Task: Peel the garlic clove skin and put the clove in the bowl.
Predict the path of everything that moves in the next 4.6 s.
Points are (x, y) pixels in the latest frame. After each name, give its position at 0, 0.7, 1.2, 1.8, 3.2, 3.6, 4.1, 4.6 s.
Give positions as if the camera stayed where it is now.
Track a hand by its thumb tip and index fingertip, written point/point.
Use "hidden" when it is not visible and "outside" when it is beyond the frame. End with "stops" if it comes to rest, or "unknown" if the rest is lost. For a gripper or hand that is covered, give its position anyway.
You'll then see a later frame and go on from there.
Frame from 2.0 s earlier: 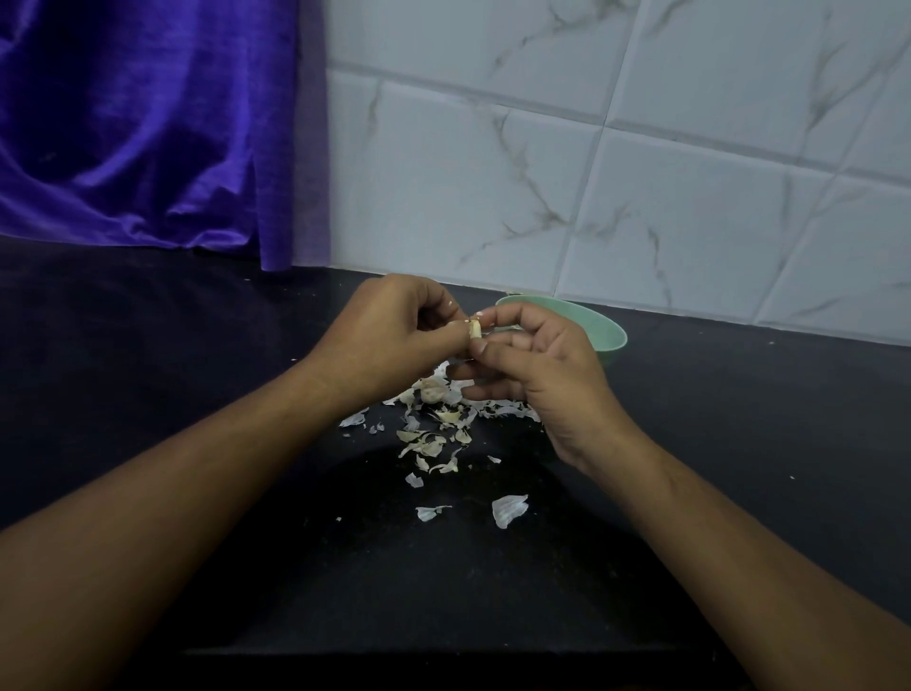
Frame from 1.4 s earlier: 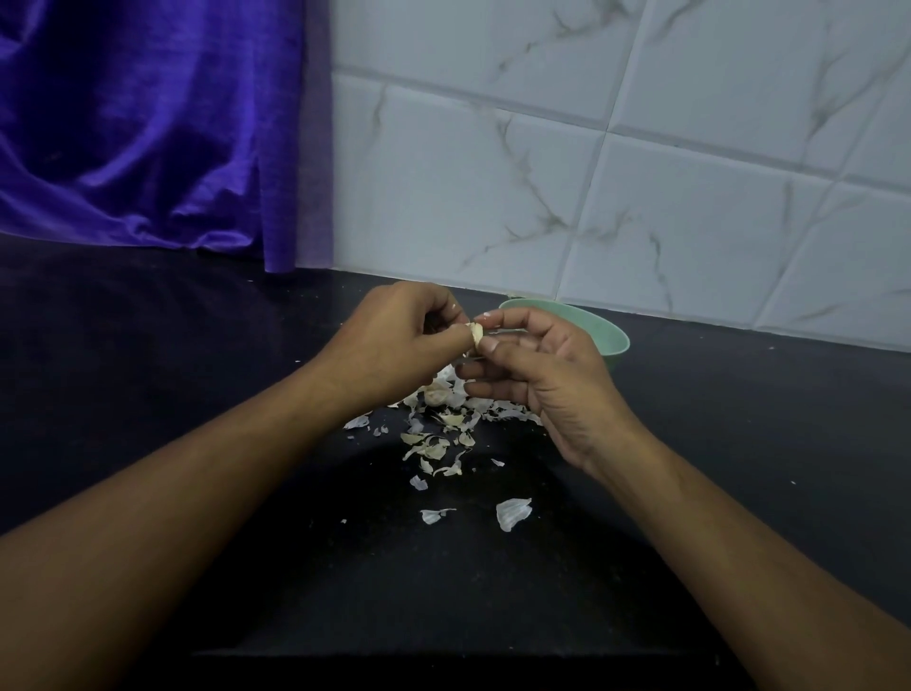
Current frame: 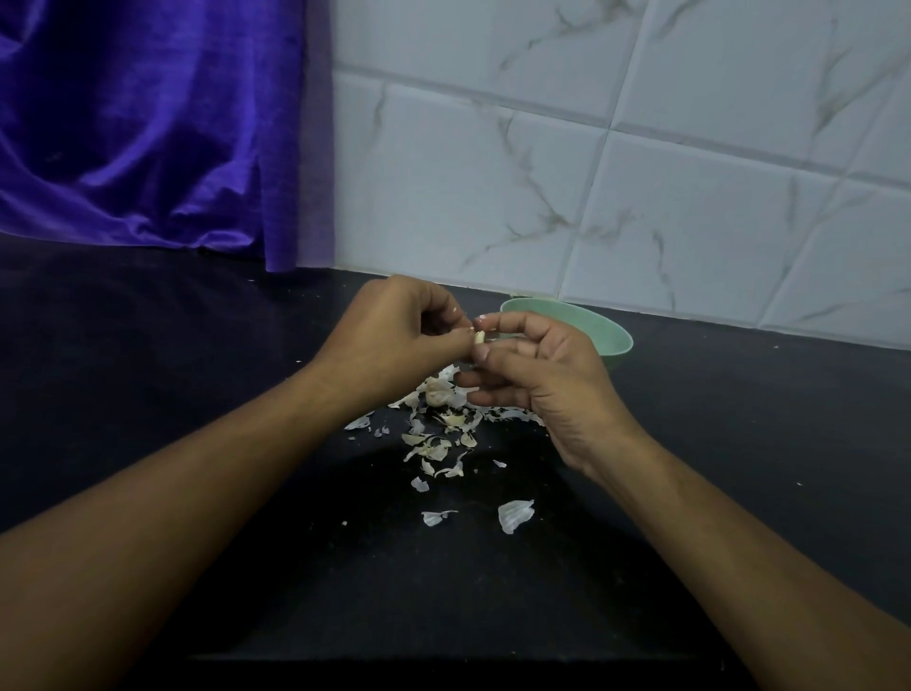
small pale garlic clove: (480, 338) (488, 335) (526, 302) hidden hidden hidden hidden hidden
left hand: (473, 337)/(469, 343) (452, 334)/(447, 347) (462, 355)/(456, 355) (461, 356)/(443, 355) (463, 367)/(457, 364) (470, 373)/(468, 360) (474, 361)/(470, 355) (475, 355)/(473, 345)
right hand: (477, 355)/(477, 335) (485, 348)/(484, 333) (528, 307)/(536, 287) (559, 300)/(556, 301) (475, 367)/(473, 368) (483, 380)/(481, 387) (486, 378)/(483, 385) (486, 359)/(481, 363)

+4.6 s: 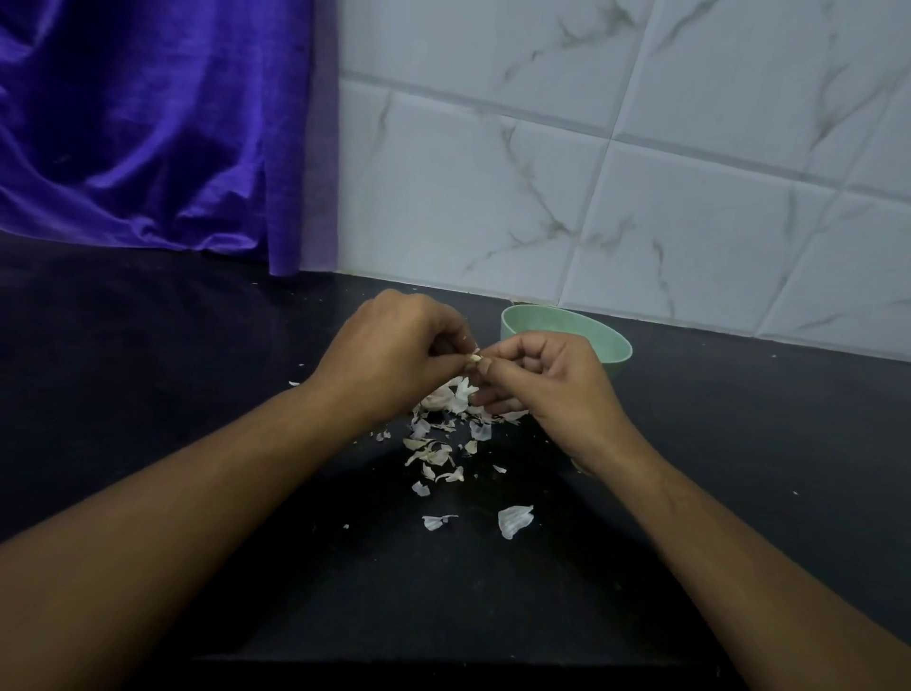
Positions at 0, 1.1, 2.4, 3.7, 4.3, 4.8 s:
small pale garlic clove: (475, 358) (489, 341) (484, 332) (497, 340) (490, 350) (485, 353)
left hand: (477, 361)/(474, 351) (486, 344)/(491, 330) (476, 334)/(476, 333) (483, 342)/(456, 357) (484, 344)/(478, 357) (472, 346)/(477, 358)
right hand: (487, 365)/(482, 369) (496, 351)/(486, 354) (484, 352)/(493, 341) (489, 353)/(501, 337) (480, 361)/(495, 347) (475, 368)/(488, 351)

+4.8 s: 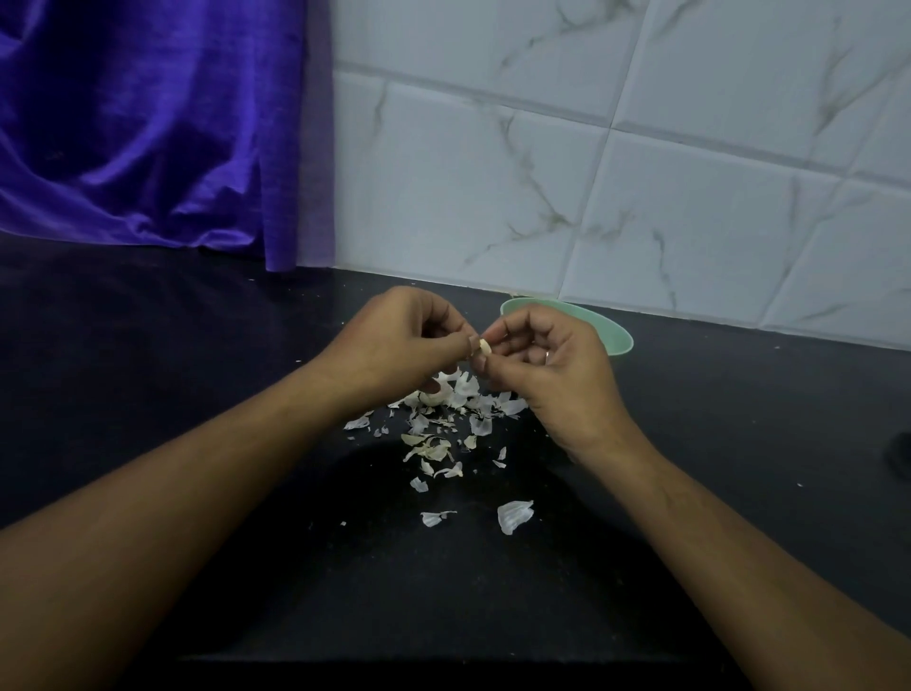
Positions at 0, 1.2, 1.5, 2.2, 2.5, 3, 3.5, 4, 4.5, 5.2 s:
left hand: (470, 339)/(475, 352) (478, 329)/(456, 352) (476, 343)/(458, 346) (473, 338)/(473, 354) (466, 348)/(467, 360) (480, 331)/(471, 337) (470, 338)/(467, 346) (462, 341)/(455, 350) (477, 347)/(474, 350) (482, 353)/(463, 363)
right hand: (473, 362)/(486, 344) (482, 353)/(479, 340) (478, 356)/(479, 346) (478, 355)/(481, 348) (471, 356)/(478, 351) (478, 352)/(479, 344) (474, 354)/(480, 343) (475, 350)/(480, 344) (484, 342)/(487, 346) (483, 347)/(479, 356)

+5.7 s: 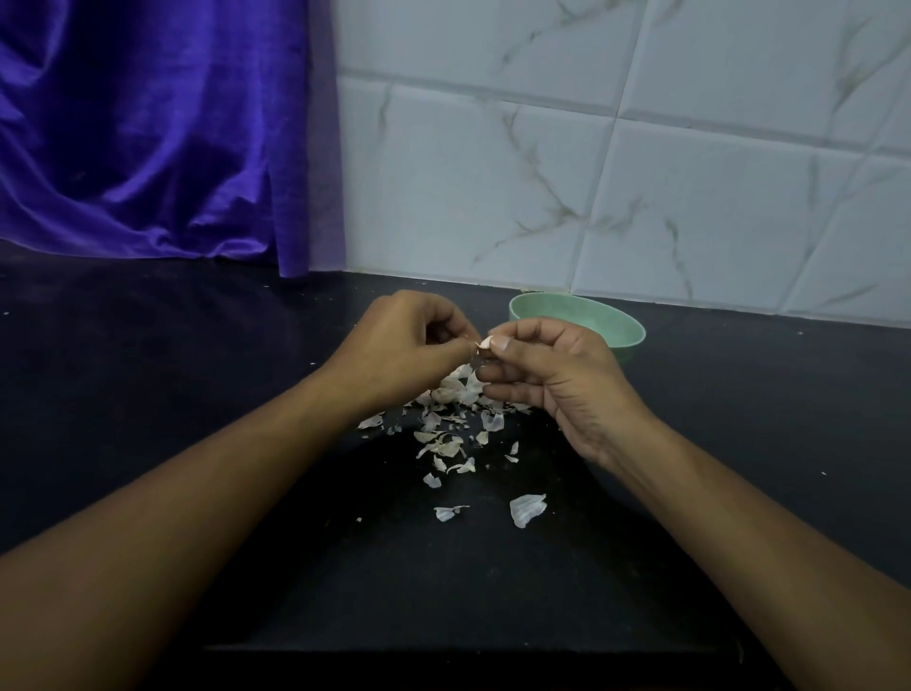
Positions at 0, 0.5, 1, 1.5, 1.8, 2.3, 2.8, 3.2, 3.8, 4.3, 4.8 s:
small pale garlic clove: (485, 343) (483, 343) (477, 349) (482, 354) (490, 346) (476, 303) (492, 331) (493, 337) (494, 333) stops
left hand: (470, 342)/(474, 348) (482, 353)/(479, 332) (481, 355)/(476, 344) (481, 362)/(481, 347) (490, 357)/(496, 334) (469, 316)/(478, 302) (484, 339)/(503, 324) stops
right hand: (493, 347)/(491, 342) (491, 348)/(491, 345) (490, 355)/(486, 359) (497, 362)/(490, 365) (497, 355)/(492, 356) (495, 356)/(483, 367) (500, 332)/(495, 338) stops

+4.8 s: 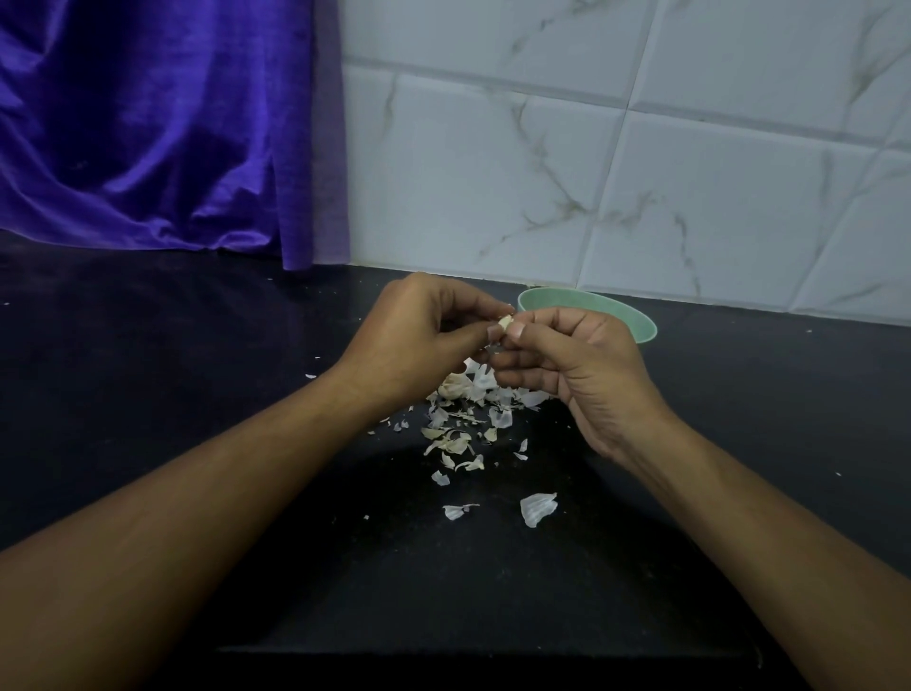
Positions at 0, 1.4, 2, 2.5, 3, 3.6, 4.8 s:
small pale garlic clove: (505, 322) (509, 321) (510, 320) (506, 317) (510, 318) (487, 302) (492, 334)
left hand: (495, 327)/(511, 314) (500, 329)/(516, 315) (503, 328)/(515, 315) (503, 325)/(515, 310) (512, 327)/(521, 315) (485, 310)/(489, 305) (488, 332)/(486, 330)

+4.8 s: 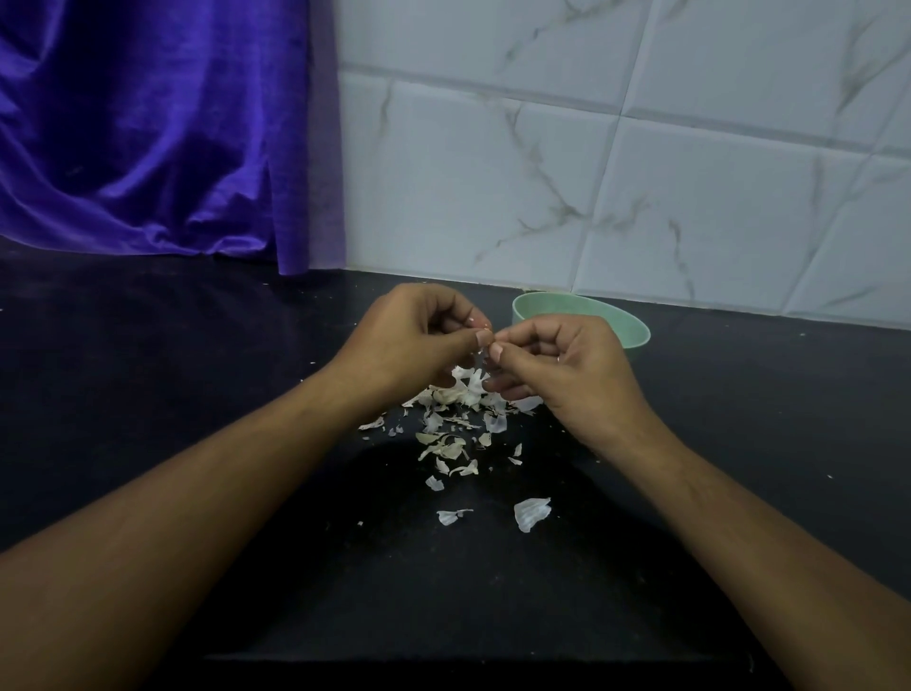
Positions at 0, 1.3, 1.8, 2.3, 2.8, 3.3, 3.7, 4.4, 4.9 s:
small pale garlic clove: (487, 339) (481, 339) (485, 344) (490, 343) (492, 356) (505, 332) (481, 287) (491, 316) (496, 323)
left hand: (483, 338)/(481, 335) (473, 332)/(476, 330) (480, 336)/(478, 342) (491, 347)/(500, 336) (490, 354)/(494, 346) (502, 338)/(502, 329) (476, 300)/(482, 292) (486, 330)/(480, 318) (489, 335)/(481, 324)
right hand: (495, 349)/(490, 349) (488, 365)/(495, 351) (495, 352)/(490, 352) (503, 349)/(494, 355) (503, 366)/(497, 367) (506, 347)/(497, 346) (492, 343)/(485, 354) (502, 336)/(496, 325) (500, 338)/(499, 326)

